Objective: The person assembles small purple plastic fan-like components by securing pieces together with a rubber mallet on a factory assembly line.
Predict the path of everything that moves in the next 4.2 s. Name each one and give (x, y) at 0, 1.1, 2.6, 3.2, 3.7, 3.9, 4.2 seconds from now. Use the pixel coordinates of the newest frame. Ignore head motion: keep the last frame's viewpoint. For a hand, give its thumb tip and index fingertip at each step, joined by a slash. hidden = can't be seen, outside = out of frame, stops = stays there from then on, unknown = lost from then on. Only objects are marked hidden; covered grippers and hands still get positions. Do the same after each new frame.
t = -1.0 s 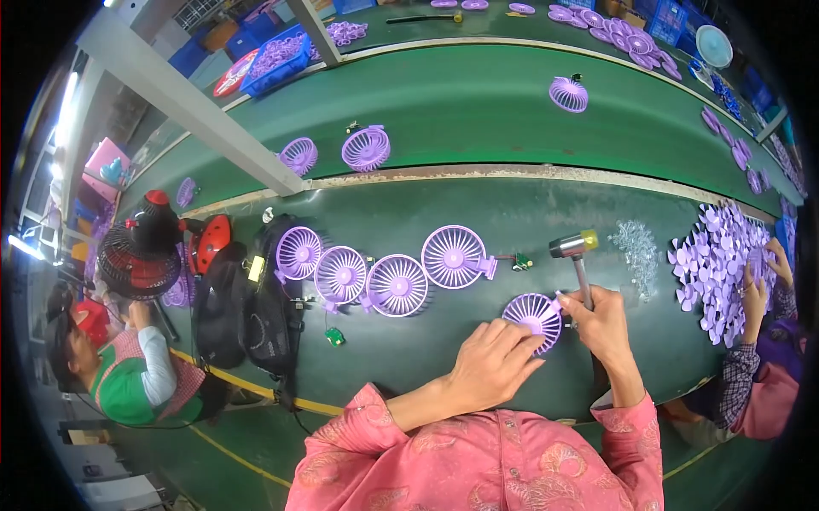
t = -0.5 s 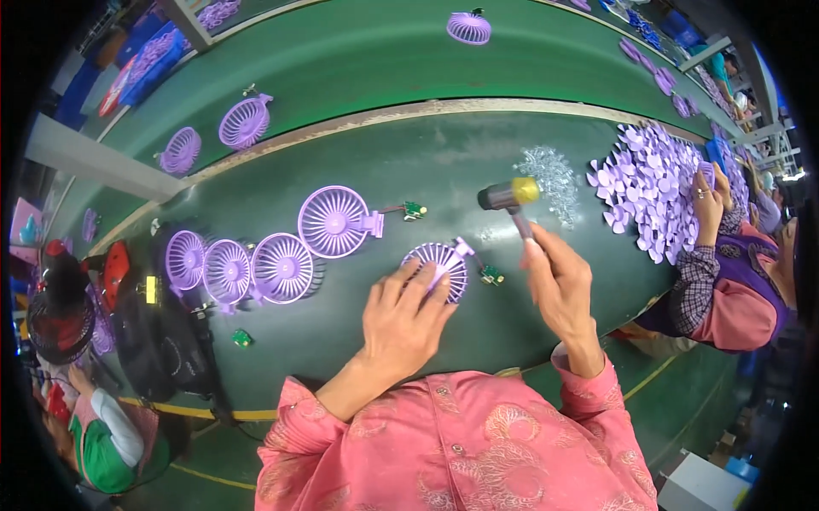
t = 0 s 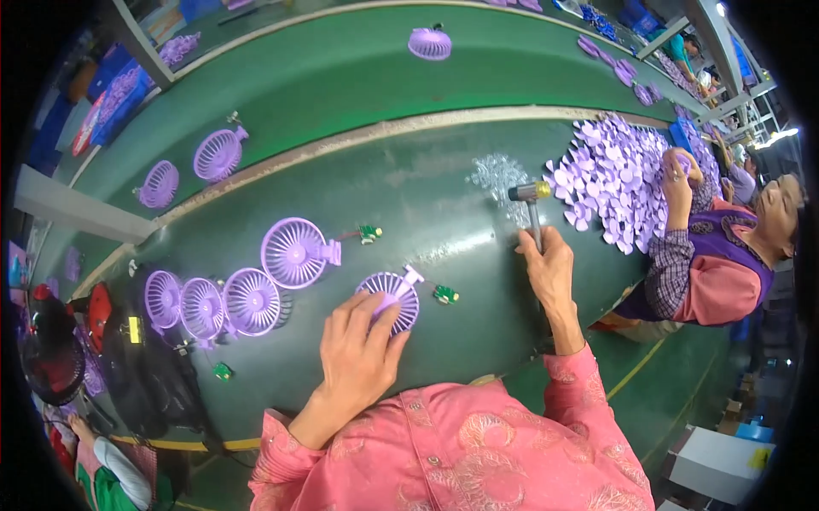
rubber mallet with black and yellow head: (535, 225) (458, 251) (503, 225) (476, 259) (460, 281) (456, 286) (478, 273)
purple fan grille with circuit board: (386, 303) (395, 319) (452, 260) (453, 90) stops
purple fan grille with circuit board: (159, 185) (159, 185) (159, 185) (159, 185) (257, 133) (259, 132) (285, 131)
left hand: (401, 335)/(396, 308) (421, 337)/(395, 280) (439, 280)/(417, 231) (306, 158)/(305, 128) (259, 162)/(260, 145) (257, 156)/(259, 145) (298, 150)/(290, 148)
right hand: (524, 232)/(528, 237) (444, 259)/(436, 277) (474, 235)/(471, 236) (456, 271)/(450, 274) (444, 296)/(441, 300) (439, 300)/(435, 304) (455, 283)/(448, 284)

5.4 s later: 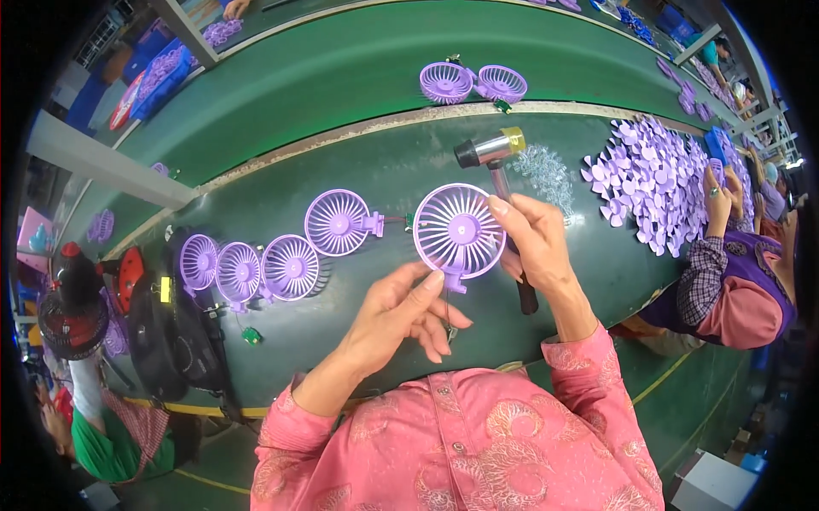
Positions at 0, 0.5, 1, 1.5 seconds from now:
rubber mallet with black and yellow head: (503, 194) (470, 192) (445, 268) (463, 250)
purple fan grille with circuit board: (459, 231) (435, 234) (377, 211) (373, 207)
left hand: (436, 273)/(448, 270) (436, 261)/(463, 279) (395, 253)/(418, 256) (400, 240)/(420, 237)
right hand: (491, 202)/(500, 239) (458, 203)/(466, 229) (430, 289)/(441, 286) (456, 282)/(457, 253)

